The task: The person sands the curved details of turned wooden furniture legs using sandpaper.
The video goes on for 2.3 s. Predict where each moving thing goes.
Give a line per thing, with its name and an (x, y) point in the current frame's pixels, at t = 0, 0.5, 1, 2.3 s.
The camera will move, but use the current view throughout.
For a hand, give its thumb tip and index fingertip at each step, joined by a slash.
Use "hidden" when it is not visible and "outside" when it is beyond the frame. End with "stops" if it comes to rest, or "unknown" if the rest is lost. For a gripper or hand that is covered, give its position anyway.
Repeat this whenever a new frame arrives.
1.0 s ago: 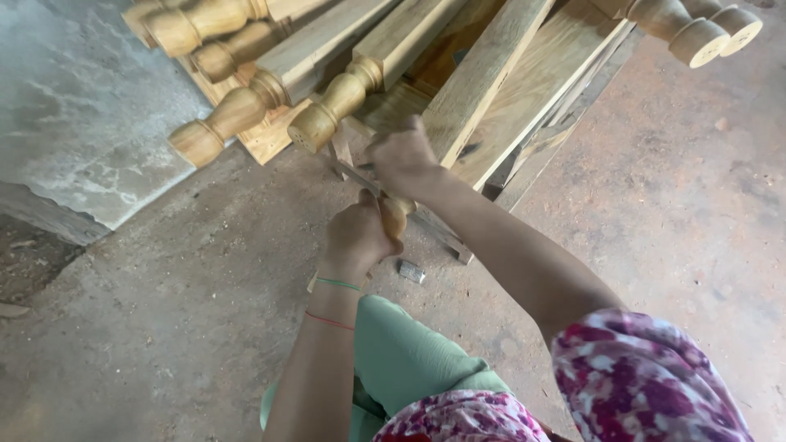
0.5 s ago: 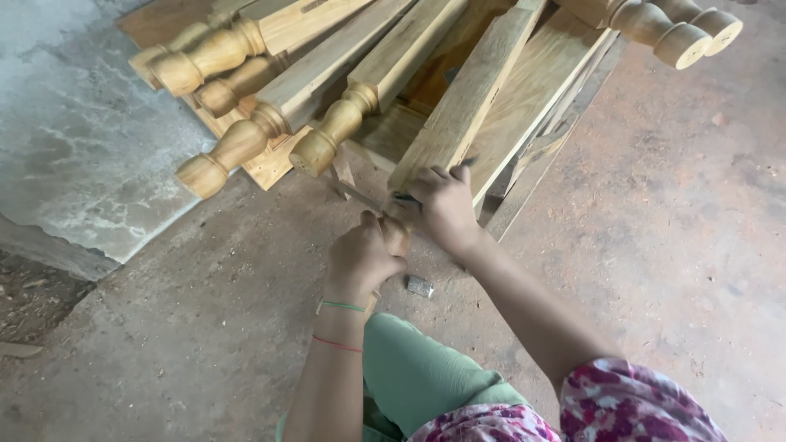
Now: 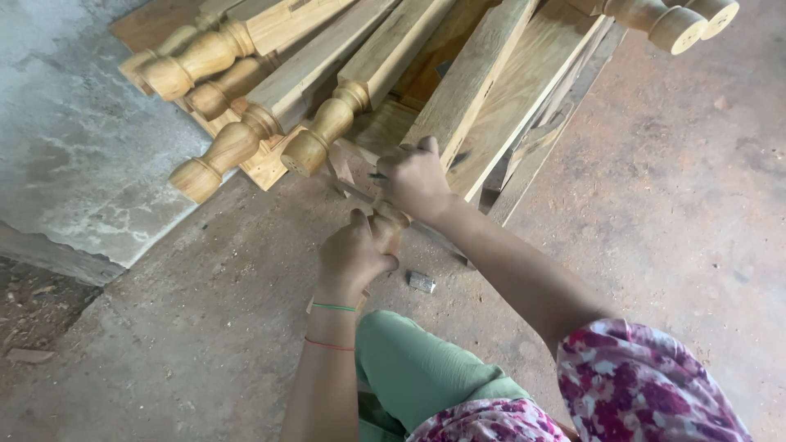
small folded dark sandpaper: (382, 177) (369, 180) (416, 207) (415, 208)
right hand: (384, 181)/(387, 178) (382, 174)/(381, 177) (407, 217)/(414, 209) (410, 209)/(414, 200)

